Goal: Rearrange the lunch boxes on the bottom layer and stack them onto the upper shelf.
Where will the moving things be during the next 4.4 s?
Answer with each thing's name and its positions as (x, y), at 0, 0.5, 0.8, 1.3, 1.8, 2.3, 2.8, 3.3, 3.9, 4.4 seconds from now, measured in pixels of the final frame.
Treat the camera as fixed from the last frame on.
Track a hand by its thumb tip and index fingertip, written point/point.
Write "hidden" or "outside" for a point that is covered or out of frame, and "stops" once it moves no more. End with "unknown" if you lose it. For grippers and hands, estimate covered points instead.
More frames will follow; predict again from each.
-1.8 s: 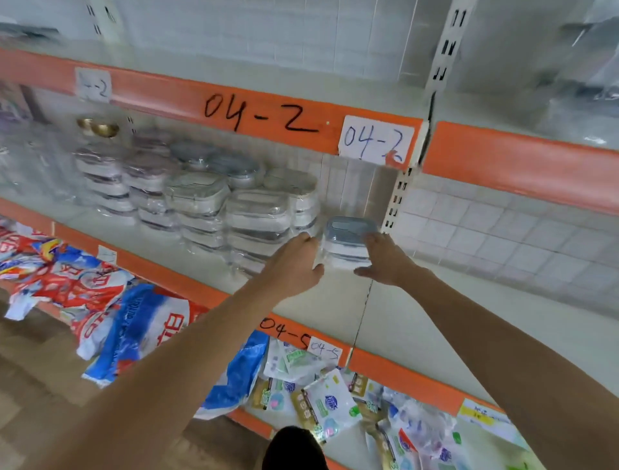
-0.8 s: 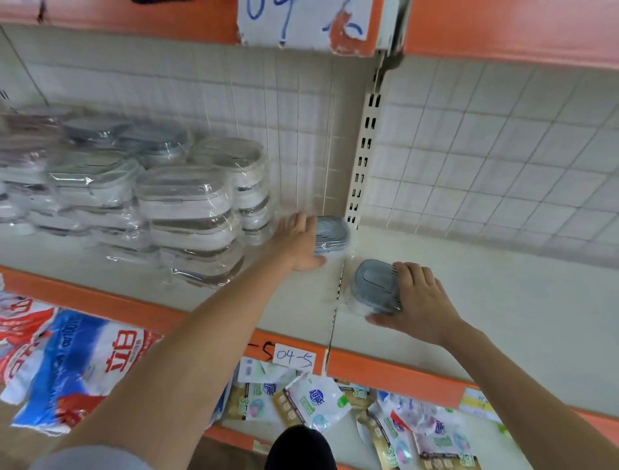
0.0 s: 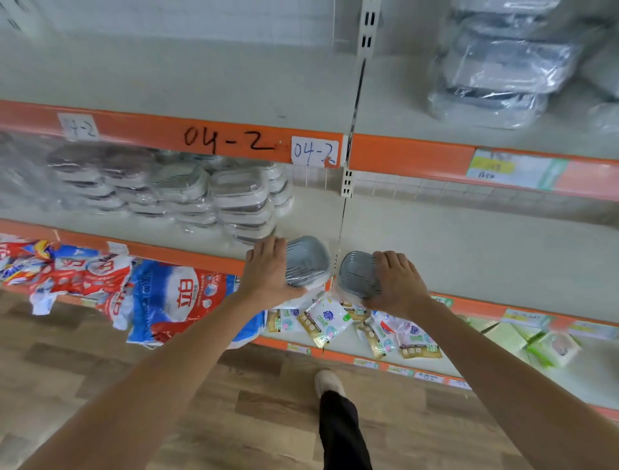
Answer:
blue-lidded lunch box: (360, 274) (397, 249) (498, 133) outside outside (540, 6) stops
blue-lidded lunch box: (303, 263) (261, 220) (319, 133) outside outside outside outside outside outside outside
left hand: (307, 286)/(288, 240) (275, 277)/(238, 174) (333, 208)/(291, 87) (417, 39)/outside outside outside outside (435, 17)/outside (316, 79)/(312, 69) (221, 143)/(221, 134)
right hand: (360, 297)/(373, 253) (392, 297)/(412, 207) (480, 204)/(505, 85) (558, 23)/outside (512, 40)/outside outside outside outside (430, 9)/outside (309, 78)/(283, 51)

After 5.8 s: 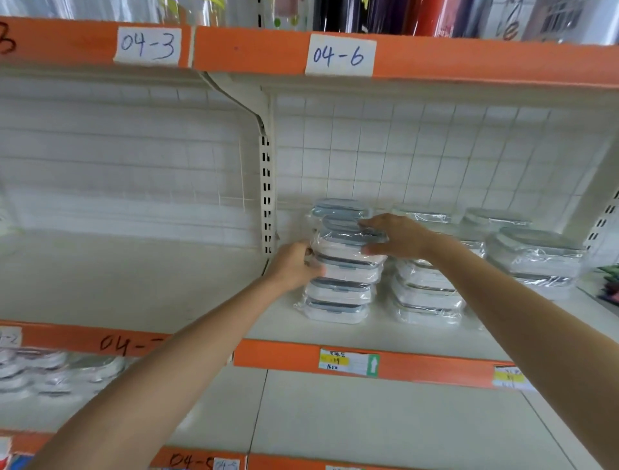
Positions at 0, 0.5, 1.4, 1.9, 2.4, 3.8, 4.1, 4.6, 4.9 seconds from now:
taupe-lidded lunch box: (158, 367) (158, 367) (158, 367) (158, 367) (147, 368) (196, 432) (159, 460) outside (90, 369)
taupe-lidded lunch box: (161, 385) (161, 385) (161, 385) (161, 385) (161, 385) (158, 401) (102, 435) outside (34, 336)
left hand: (323, 270)/(317, 260) (214, 304)/(213, 289) outside/(14, 443) (84, 429)/(90, 403) (106, 406)/(111, 383) (151, 440)/(160, 375) outside/(107, 398) outside (36, 384)/(26, 304)
right hand: (361, 251)/(357, 221) (262, 278)/(255, 258) outside/(109, 420) (130, 410)/(139, 370) (139, 390)/(157, 343) (183, 455)/(214, 411) outside/(180, 428) outside/(84, 425) (97, 403)/(127, 324)

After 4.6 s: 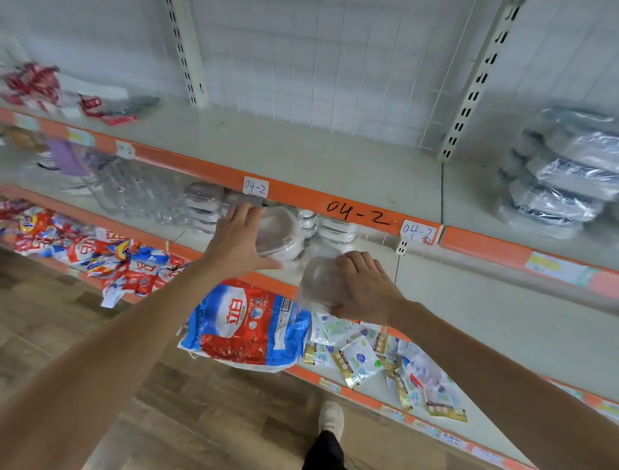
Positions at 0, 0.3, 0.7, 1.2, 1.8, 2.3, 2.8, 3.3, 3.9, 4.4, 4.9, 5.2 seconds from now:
taupe-lidded lunch box: (324, 282) (359, 218) (419, 184) (428, 166) (431, 171) stops
taupe-lidded lunch box: (277, 233) (311, 186) (362, 154) (396, 143) (444, 157) (433, 154) (430, 154) (430, 156) (435, 150) stops
left hand: (282, 266)/(265, 206) (326, 219)/(304, 159) (370, 179)/(359, 134) (403, 160)/(398, 123) (453, 172)/(458, 135) (419, 166)/(426, 129) (415, 165)/(423, 128) (414, 165)/(423, 131) (409, 154)/(408, 131) (323, 170)/(322, 167) (280, 255)/(287, 240) (283, 275)/(285, 264)
right hand: (328, 308)/(334, 258) (358, 244)/(373, 191) (414, 200)/(430, 165) (427, 182)/(433, 147) (478, 162)/(493, 124) (440, 153)/(442, 136) (442, 151)/(443, 140) (450, 160)/(443, 141) (440, 148)/(441, 127) (360, 173)/(353, 163) (324, 234)/(315, 211) (331, 279)/(329, 258)

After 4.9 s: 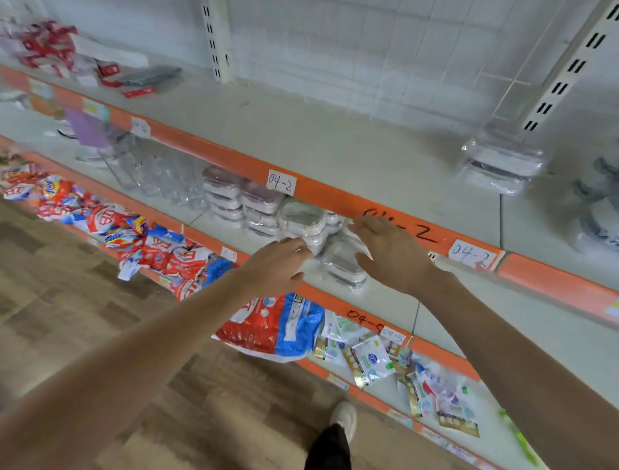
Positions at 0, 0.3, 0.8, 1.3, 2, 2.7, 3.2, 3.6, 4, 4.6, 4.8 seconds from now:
taupe-lidded lunch box: (345, 257) (345, 257) (344, 259) (350, 276) (383, 324) (379, 328) (331, 319) (372, 255) (475, 171) (525, 120) (521, 124)
taupe-lidded lunch box: (344, 277) (344, 277) (344, 277) (344, 277) (348, 273) (349, 290) (288, 294) (316, 222) (401, 149) (438, 90) (457, 76)
left hand: (303, 268)/(312, 249) (304, 288)/(307, 275) (310, 292)/(314, 278) (316, 284)/(321, 273) (339, 283)/(359, 261) (343, 300)/(354, 270) (281, 311)/(296, 267) (309, 244)/(324, 186) (394, 175)/(412, 113) (438, 112)/(442, 64) (460, 95)/(461, 50)
right hand: (357, 251)/(349, 222) (358, 298)/(357, 271) (341, 278)/(358, 252) (343, 291)/(366, 265) (377, 352)/(400, 327) (371, 347)/(394, 321) (329, 349)/(349, 300) (369, 292)/(391, 230) (460, 209)/(499, 147) (514, 139)/(533, 97) (513, 144)/(532, 101)

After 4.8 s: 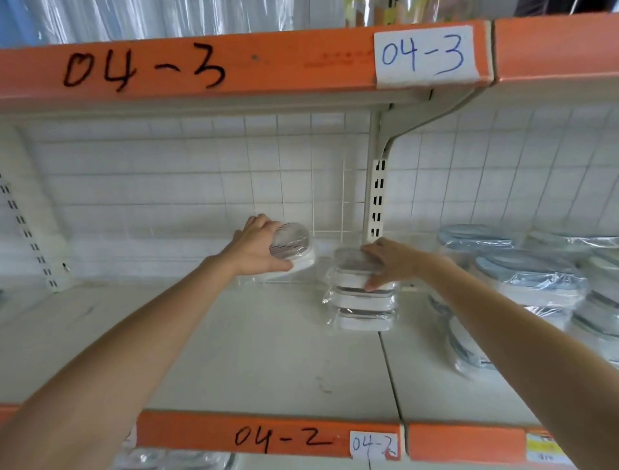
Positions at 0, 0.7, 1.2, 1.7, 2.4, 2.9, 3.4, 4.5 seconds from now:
taupe-lidded lunch box: (287, 249) (373, 248) (365, 250) stops
left hand: (295, 265)/(285, 224) (384, 260)/(380, 227) (362, 270)/(356, 225) (312, 271)/(300, 246) (204, 367)/(204, 352) outside outside (281, 423)/(271, 379)
right hand: (363, 288)/(361, 245) (402, 261)/(398, 218) (382, 262)/(382, 237) (324, 265)/(316, 234) (239, 369)/(231, 340) outside/(195, 465) outside (302, 422)/(320, 378)

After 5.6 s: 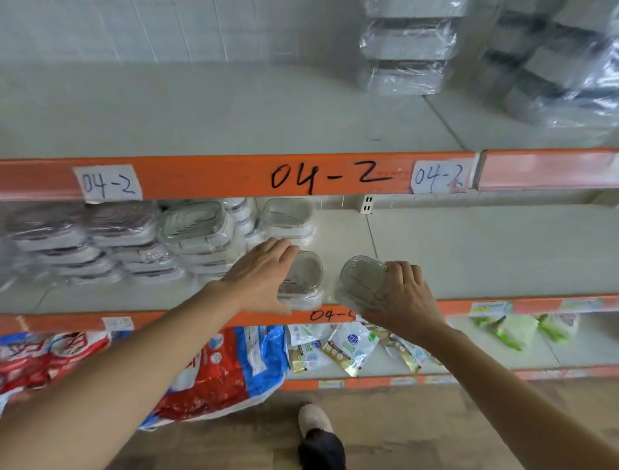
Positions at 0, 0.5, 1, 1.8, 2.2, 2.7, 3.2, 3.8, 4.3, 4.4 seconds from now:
green-lidded lunch box: (363, 284) (433, 295) (488, 50) (439, 83) (449, 102) stops
green-lidded lunch box: (299, 279) (324, 276) outside outside (490, 22) (475, 29) (463, 33) (468, 24) stops
left hand: (299, 309)/(303, 237) (316, 330)/(329, 206) (314, 101)/outside (382, 51)/outside (476, 94)/(456, 6) (437, 95)/outside (425, 100)/(401, 71) (346, 97)/(328, 68) (163, 199)/(154, 166) (136, 235)/(134, 200)
right hand: (355, 305)/(382, 263) (419, 335)/(453, 244) (460, 128)/(497, 23) (433, 138)/(429, 58) (525, 58)/outside (479, 99)/(468, 15) (460, 102)/(456, 28) (451, 49)/outside (263, 202)/(246, 146) (243, 253)/(222, 194)

